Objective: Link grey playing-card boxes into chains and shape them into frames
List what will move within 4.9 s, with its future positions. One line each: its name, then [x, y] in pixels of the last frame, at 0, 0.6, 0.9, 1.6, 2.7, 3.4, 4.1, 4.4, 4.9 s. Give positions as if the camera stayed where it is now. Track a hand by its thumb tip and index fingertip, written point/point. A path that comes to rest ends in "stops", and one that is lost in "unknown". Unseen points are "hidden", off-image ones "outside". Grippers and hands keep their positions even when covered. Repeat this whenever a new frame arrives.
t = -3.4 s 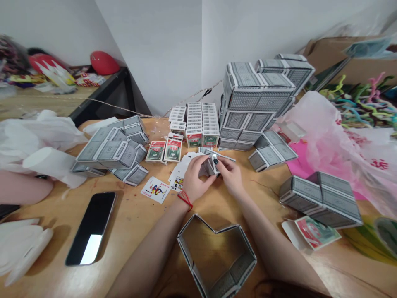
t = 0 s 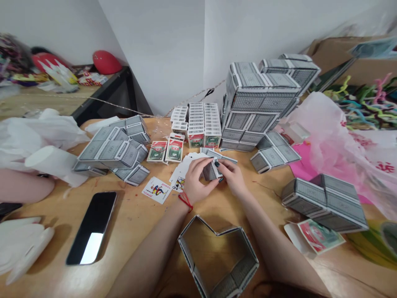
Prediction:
right hand: [217, 164]/[212, 163] [215, 166]/[211, 163] [215, 166]/[209, 161] [217, 168]/[209, 165] [217, 166]/[213, 163] [218, 171]/[214, 163] [214, 169]/[209, 164] [209, 174]/[206, 169] [207, 178]/[208, 167]

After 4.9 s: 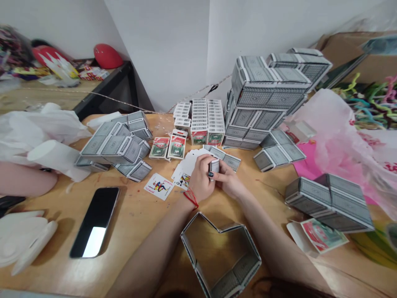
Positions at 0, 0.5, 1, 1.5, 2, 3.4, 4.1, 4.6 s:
folded grey-backed playing card: [214, 168] [213, 173] [215, 170] [216, 166] [216, 168] [215, 160] stops
left hand: [214, 174]/[216, 160] [219, 175]/[222, 160] [215, 173]/[223, 161] [214, 169]/[221, 160] [215, 168]/[223, 162] [210, 165]/[214, 157] [210, 163]/[211, 154] [214, 166]/[210, 153]
right hand: [211, 176]/[211, 164] [214, 168]/[213, 163] [217, 167]/[216, 164] [217, 163]/[215, 163] [216, 165]/[215, 163] [214, 173]/[220, 154] [211, 171]/[220, 155] [218, 163]/[219, 155]

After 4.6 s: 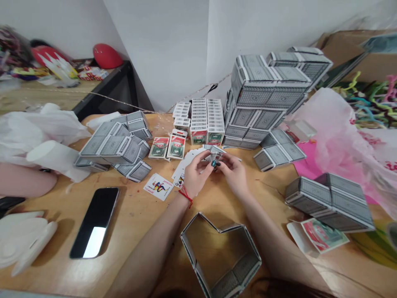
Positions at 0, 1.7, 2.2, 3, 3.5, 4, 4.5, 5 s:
folded grey-backed playing card: [214, 159] [213, 162] [214, 165] [212, 165] [213, 165] [214, 167] stops
left hand: [214, 165]/[210, 153] [213, 171]/[213, 153] [215, 172]/[215, 155] [216, 172]/[214, 155] [217, 173]/[216, 156] [216, 175]/[218, 158] [218, 176]/[221, 160] [220, 176]/[220, 158]
right hand: [218, 162]/[219, 155] [220, 162]/[214, 165] [220, 163]/[213, 164] [220, 165]/[216, 160] [221, 165]/[219, 160] [219, 165]/[214, 161] [218, 165]/[214, 164] [219, 166]/[213, 160]

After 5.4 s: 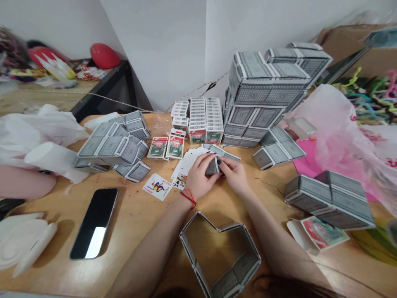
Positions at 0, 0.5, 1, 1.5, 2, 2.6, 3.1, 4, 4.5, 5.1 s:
left hand: [219, 173]/[217, 156] [217, 174]/[218, 157] [216, 174]/[216, 158] [220, 174]/[215, 158] [220, 174]/[216, 157] [219, 173]/[215, 157] [220, 175]/[216, 158] [220, 180]/[222, 163] [220, 176]/[218, 158] [218, 173]/[217, 156]
right hand: [218, 163]/[212, 158] [216, 164]/[211, 160] [215, 165]/[213, 162] [218, 163]/[213, 162] [218, 163]/[214, 161] [218, 166]/[215, 161] [217, 166]/[214, 165] [217, 167]/[222, 173] [216, 167]/[216, 171] [217, 163]/[217, 169]

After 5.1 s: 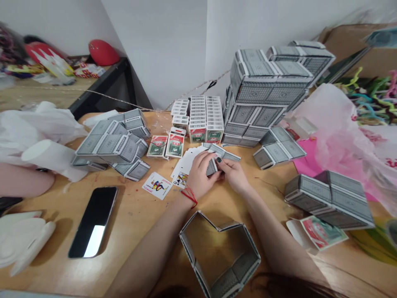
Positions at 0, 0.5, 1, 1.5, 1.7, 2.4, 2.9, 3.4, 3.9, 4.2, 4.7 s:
folded grey-backed playing card: [213, 167] [214, 171] [208, 167] [210, 168] [213, 172] [212, 172] [211, 174] [211, 175] [215, 170] [212, 165] [227, 159]
left hand: [217, 172]/[217, 155] [216, 176]/[222, 159] [211, 163]/[209, 158] [210, 162]/[207, 167] [209, 163]/[210, 169] [211, 164]/[208, 169] [206, 161]/[205, 176] [205, 162]/[200, 179] [210, 164]/[208, 178] [205, 161]/[205, 173] [197, 158]/[202, 167]
right hand: [217, 162]/[216, 168] [211, 171]/[219, 173] [214, 165]/[214, 164] [211, 169]/[212, 171] [214, 165]/[214, 175] [216, 162]/[213, 171] [215, 164]/[217, 178] [218, 160]/[216, 181] [221, 158]/[221, 174] [217, 159]/[215, 165] [232, 155]/[241, 148]

